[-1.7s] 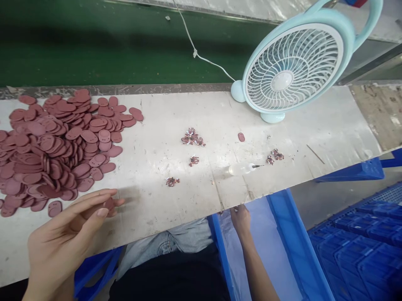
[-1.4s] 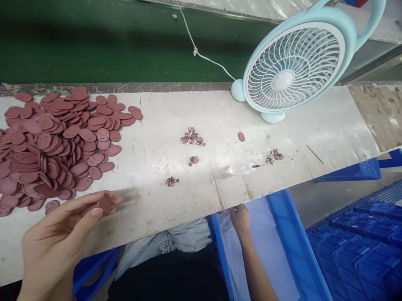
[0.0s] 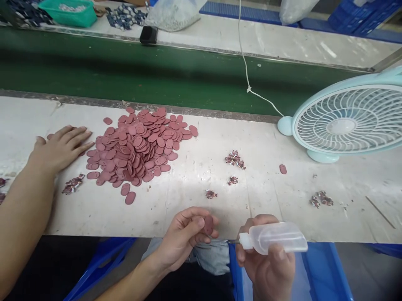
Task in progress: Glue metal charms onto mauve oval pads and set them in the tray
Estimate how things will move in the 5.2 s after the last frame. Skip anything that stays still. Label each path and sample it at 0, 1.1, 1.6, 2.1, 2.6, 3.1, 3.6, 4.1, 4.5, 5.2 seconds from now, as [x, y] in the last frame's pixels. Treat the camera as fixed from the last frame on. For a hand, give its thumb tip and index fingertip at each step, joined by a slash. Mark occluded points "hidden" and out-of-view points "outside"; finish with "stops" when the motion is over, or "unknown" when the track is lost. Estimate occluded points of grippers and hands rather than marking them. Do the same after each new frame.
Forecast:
clear plastic glue bottle: [275, 238] [268, 253] [270, 250] [272, 248] [271, 219] [270, 201] stops
mauve oval pad: [208, 224] [210, 230] [210, 231] [208, 230] [193, 221] [186, 217] [194, 219] [202, 226] [204, 227] [209, 228]
metal charm: [211, 194] [211, 194] [211, 194] [211, 194] [211, 194] [212, 197] [218, 222] [208, 226] [210, 226] [220, 224]
left hand: [204, 219]/[209, 215] [208, 234]/[216, 222] [207, 234]/[214, 222] [206, 232]/[213, 221] [191, 222]/[198, 212] [185, 217]/[191, 208] [194, 225]/[197, 209] [202, 234]/[199, 231] [203, 234]/[202, 236] [139, 199]/[131, 180]
right hand: [275, 241]/[257, 223] [241, 242]/[241, 227] unknown

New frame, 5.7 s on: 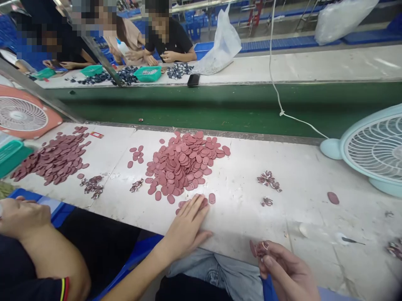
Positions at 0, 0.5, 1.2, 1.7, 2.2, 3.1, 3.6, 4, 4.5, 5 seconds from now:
clear plastic glue bottle: [317, 234] [317, 234] [317, 234] [317, 234] [317, 226] [297, 271] [293, 267] [298, 261] [305, 254] [321, 229]
mauve oval pad: [253, 248] [322, 289] [295, 291] [295, 287] hidden hidden hidden hidden hidden hidden
metal charm: [263, 248] [336, 300] [294, 299] [296, 291] hidden hidden hidden hidden hidden hidden
mauve oval pad: hidden hidden [238, 216] [228, 225] [238, 243] [240, 242] [239, 241] [239, 242] [238, 241] [222, 229]
left hand: [210, 233]/[211, 205] [226, 210]/[231, 206] [241, 219]/[243, 216] [222, 222]/[228, 214] [233, 245]/[239, 232] [240, 246]/[243, 234] [240, 245]/[241, 234] [239, 247]/[239, 235] [238, 248]/[237, 234] [220, 233]/[221, 221]
right hand: [263, 253]/[261, 245] outside/[334, 296] [289, 293]/[291, 292] [311, 297]/outside [335, 228]/[309, 217] [271, 258]/[273, 243] [268, 255]/[270, 242] unknown

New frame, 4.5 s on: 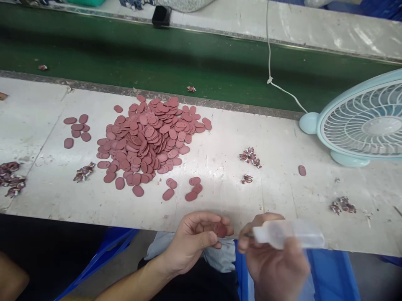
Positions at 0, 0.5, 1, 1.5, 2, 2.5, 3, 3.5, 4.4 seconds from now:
clear plastic glue bottle: [289, 235] [296, 204] stops
mauve oval pad: [220, 229] [202, 218] [189, 221] [190, 221] [191, 215] [204, 223] [219, 229] [223, 231] [226, 229]
metal charm: [246, 179] [246, 179] [246, 179] [246, 179] [246, 179] [249, 194] [240, 241] [228, 232] [229, 228]
metal charm: [191, 89] [191, 89] [208, 83] [238, 143] [237, 170] stops
left hand: [219, 237]/[219, 221] [200, 223]/[200, 209] [190, 228]/[196, 212] [188, 225]/[196, 213] [188, 217]/[193, 206] [203, 223]/[205, 212] [218, 237]/[216, 222] [218, 240]/[217, 227] [220, 235]/[221, 238]
right hand: [287, 235]/[267, 223] [332, 226]/[304, 209] [204, 85]/[209, 81] [241, 144]/[238, 139] [255, 196]/[247, 187] [259, 209]/[243, 196] [241, 243]/[239, 235] [229, 237]/[225, 234] [231, 231]/[230, 229]

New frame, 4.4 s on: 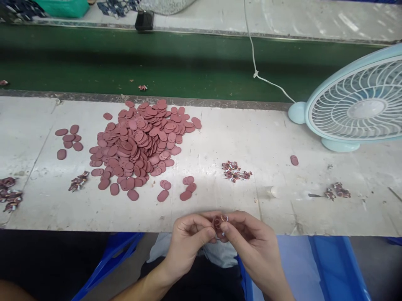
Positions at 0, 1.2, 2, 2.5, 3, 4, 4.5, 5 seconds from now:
clear plastic glue bottle: [286, 193] [286, 193] [286, 193] [286, 193] [286, 193] [286, 193] [293, 196] [282, 210]
mauve oval pad: [218, 223] [262, 238] hidden hidden hidden hidden hidden hidden
metal charm: [222, 222] [275, 246] hidden hidden hidden hidden hidden hidden
mauve oval pad: [185, 196] [180, 207] [188, 218] [183, 214] [179, 210] [189, 205] [208, 213] [216, 208]
metal charm: [143, 88] [143, 88] [143, 88] [194, 78] [221, 151] hidden hidden hidden
metal charm: hidden hidden hidden hidden hidden [224, 185] [224, 200] [224, 200]
left hand: [213, 230]/[213, 233] [182, 208]/[183, 200] [187, 219]/[193, 212] unknown
right hand: [222, 225]/[220, 223] [263, 237]/[264, 237] unknown

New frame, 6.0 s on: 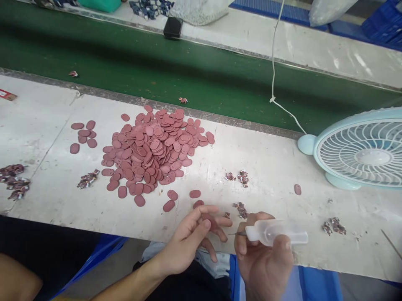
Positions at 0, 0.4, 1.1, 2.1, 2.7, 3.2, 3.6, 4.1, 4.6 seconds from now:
clear plastic glue bottle: [278, 233] [286, 217] [297, 225] stops
mauve oval pad: [209, 222] [203, 234] [190, 245] hidden [143, 221] [203, 244] [223, 254] [230, 268] [224, 283]
metal charm: [183, 100] [183, 100] [183, 100] hidden [233, 161] hidden hidden hidden hidden
metal charm: [73, 74] [73, 74] [73, 74] [58, 57] [231, 162] hidden hidden hidden hidden
left hand: [212, 219]/[221, 213] [207, 236]/[208, 217] [186, 233]/[192, 230] outside [138, 225]/[154, 212] [203, 245]/[206, 240] [219, 246]/[216, 252] [226, 279]/[226, 257] [225, 286]/[224, 286]
right hand: [281, 231]/[256, 220] [289, 213]/[281, 208] [204, 117]/[207, 113] [110, 92]/[113, 87] [236, 159]/[229, 158] [214, 246]/[210, 232] [233, 253]/[220, 252] [238, 265]/[234, 277] [231, 281]/[222, 278]

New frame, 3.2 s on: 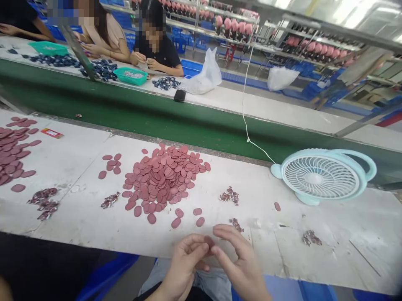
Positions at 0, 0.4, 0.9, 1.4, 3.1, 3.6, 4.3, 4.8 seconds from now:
clear plastic glue bottle: [265, 224] [265, 224] [265, 224] [265, 224] hidden [265, 257] [277, 243] [275, 228]
mauve oval pad: [209, 244] [224, 251] [229, 258] [227, 271] [224, 245] [224, 247] [222, 246] [209, 236]
left hand: [209, 243]/[210, 242] [220, 246]/[219, 252] [227, 267]/[226, 251] [227, 271]/[226, 277] [221, 241]/[227, 238] [220, 242]/[226, 240] [218, 242]/[223, 238] [206, 235]/[209, 231]
right hand: [217, 244]/[213, 234] [231, 248]/[222, 249] [235, 263]/[234, 278] [231, 271]/[224, 265] unknown

